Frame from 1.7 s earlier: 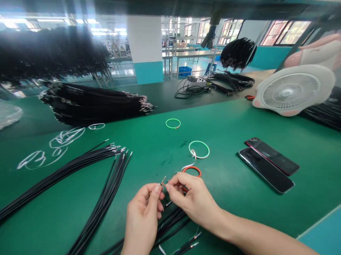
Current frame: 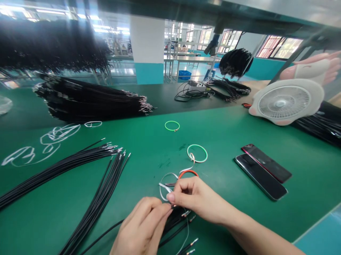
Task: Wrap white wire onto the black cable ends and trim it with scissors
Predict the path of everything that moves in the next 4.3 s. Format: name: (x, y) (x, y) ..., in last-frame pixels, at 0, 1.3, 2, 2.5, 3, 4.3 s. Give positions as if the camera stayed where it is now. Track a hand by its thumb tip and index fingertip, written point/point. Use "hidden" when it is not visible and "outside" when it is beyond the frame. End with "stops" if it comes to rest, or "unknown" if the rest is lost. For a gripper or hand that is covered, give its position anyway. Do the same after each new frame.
orange-handled scissors: (186, 178) (185, 186) (205, 194) (199, 202) (196, 203) (197, 174)
black cable with metal tip: (172, 206) (168, 199) (171, 204) (172, 205) (172, 205) (173, 208)
thin white wire: (165, 188) (164, 183) (170, 187) (170, 188) (169, 189) (160, 183)
left hand: (164, 213)/(175, 207) (168, 199)/(170, 196) (173, 204)/(173, 202) (174, 205)/(174, 204) (174, 207)/(174, 205) (166, 212)/(174, 213)
right hand: (166, 195)/(178, 204) (190, 188)/(184, 186) (200, 210)/(192, 192) (191, 214)/(193, 197) (190, 208)/(192, 198) (173, 201)/(176, 212)

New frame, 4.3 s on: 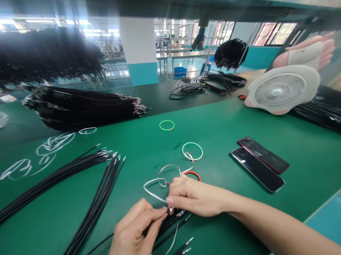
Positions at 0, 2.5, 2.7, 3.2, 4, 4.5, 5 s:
black cable with metal tip: (168, 210) (151, 188) (151, 188) (153, 188) (155, 194) (155, 194) hidden
thin white wire: (153, 186) (150, 185) (148, 186) (148, 186) (156, 179) (149, 177) (143, 180)
left hand: (161, 215)/(169, 215) (127, 192)/(124, 183) (120, 191)/(120, 179) (125, 194)/(125, 184) (146, 180)/(150, 177) (141, 179)/(145, 172) (141, 180)/(147, 181)
right hand: (167, 203)/(171, 214) (164, 173)/(166, 184) (164, 173)/(165, 184) (167, 171)/(168, 183) (173, 176)/(167, 177) (159, 176)/(155, 181) (146, 176)/(145, 183)

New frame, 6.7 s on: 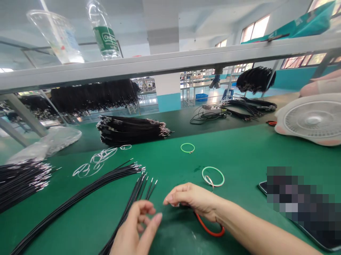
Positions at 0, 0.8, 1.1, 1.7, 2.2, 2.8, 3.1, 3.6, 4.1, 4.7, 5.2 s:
black cable with metal tip: (153, 187) (153, 187) (153, 187) (153, 187) (153, 187) (153, 190) (159, 185) (178, 211) (179, 212) (181, 209) (178, 208)
thin white wire: (167, 202) (164, 203) (167, 197) (167, 211) (162, 207) (183, 208) (183, 206) (181, 215) (181, 216) (185, 212) (185, 209)
left hand: (162, 206)/(155, 201) (158, 202)/(154, 195) (166, 205)/(163, 194) (165, 204)/(165, 195) (161, 198)/(162, 196) (144, 209)/(145, 213) (149, 209)/(151, 207) (176, 219)/(184, 218) (179, 219)/(185, 218) (178, 219)/(179, 208) (178, 217)/(178, 208)
right hand: (168, 201)/(167, 203) (168, 207)/(162, 196) (167, 197)/(168, 205) (164, 213)/(172, 219) (164, 209)/(166, 214) (185, 200)/(188, 210) (184, 202)/(187, 213) (181, 217)/(182, 224) (182, 218)/(181, 222) (184, 212)/(188, 221) (184, 209)/(185, 216)

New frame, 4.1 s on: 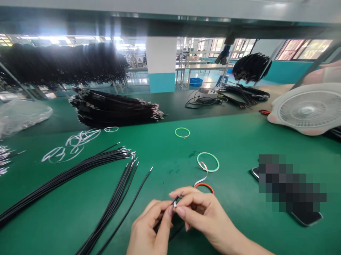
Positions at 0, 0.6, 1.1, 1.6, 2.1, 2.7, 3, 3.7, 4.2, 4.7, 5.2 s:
black cable with metal tip: (174, 203) (175, 197) (171, 196) (173, 199) (173, 201) (168, 198) (165, 197) (171, 201) (165, 200) (172, 195) (172, 198)
thin white wire: (175, 205) (180, 200) (180, 197) (179, 202) (180, 202) (179, 204) (178, 203) (180, 207) (179, 203) (180, 197) (188, 218)
left hand: (173, 207)/(178, 205) (171, 206)/(172, 195) (171, 204)/(171, 195) (173, 204)/(176, 204) (173, 206)/(176, 201) (172, 201)/(174, 202) (171, 199)/(171, 200) (176, 204)/(181, 212) (169, 202)/(175, 203) (172, 203)/(176, 191) (168, 201)/(162, 187)
right hand: (177, 208)/(176, 211) (179, 200)/(182, 208) (179, 197)/(179, 203) (179, 202)/(177, 202) (177, 202)/(179, 195) (175, 208)/(170, 198) (175, 206)/(174, 203) (174, 218)/(171, 194) (182, 197)/(173, 196) (180, 197)/(181, 204) (179, 217)/(172, 221)

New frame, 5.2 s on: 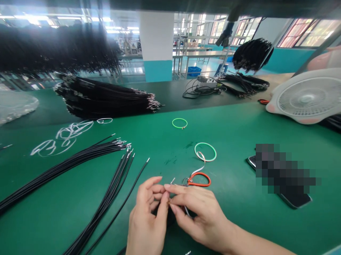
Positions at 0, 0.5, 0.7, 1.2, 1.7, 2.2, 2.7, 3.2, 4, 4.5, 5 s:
thin white wire: (184, 206) (175, 190) (175, 190) (176, 187) (178, 186) (177, 186) (178, 185) (178, 185) (173, 184) (171, 188) (173, 186)
left hand: (165, 191)/(158, 178) (168, 197)/(166, 189) (169, 198)/(169, 190) (170, 199)/(175, 192) (170, 198)/(177, 187) (168, 194)/(165, 184) (170, 197)/(173, 188) (171, 197)/(178, 186) (169, 186)/(169, 187) stops
right hand: (175, 206)/(168, 210) (176, 191)/(177, 199) (176, 192)/(178, 200) (177, 191)/(178, 198) (177, 190)/(178, 198) (175, 192)/(177, 199) (176, 191)/(179, 199) (176, 190)/(179, 199) (170, 190)/(170, 195) (171, 188)/(173, 196) (172, 191)/(174, 199)

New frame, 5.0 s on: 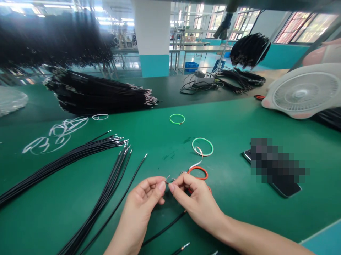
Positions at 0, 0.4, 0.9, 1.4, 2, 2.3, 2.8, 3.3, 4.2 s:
orange-handled scissors: (197, 178) (197, 178) (197, 178) (197, 178) (197, 178) (197, 178) (197, 178) (204, 171) (204, 188)
black cable with metal tip: (166, 181) (164, 182) (164, 182) (165, 186) (172, 190) (174, 193) (176, 196) (175, 192) (175, 192)
left hand: (165, 180)/(165, 181) (167, 181)/(165, 183) (166, 181)/(167, 188) (166, 185)/(168, 194) (169, 194)/(175, 192) (168, 199)/(177, 195) (170, 203)/(178, 207) (177, 191)/(178, 193) (179, 188)/(177, 191)
right hand: (169, 185)/(172, 193) (170, 186)/(172, 194) (170, 184)/(172, 192) (170, 183)/(170, 190) (185, 167)/(181, 162) (176, 184)/(181, 194) (175, 185)/(182, 195) (178, 182)/(181, 191) (198, 196)/(191, 183)

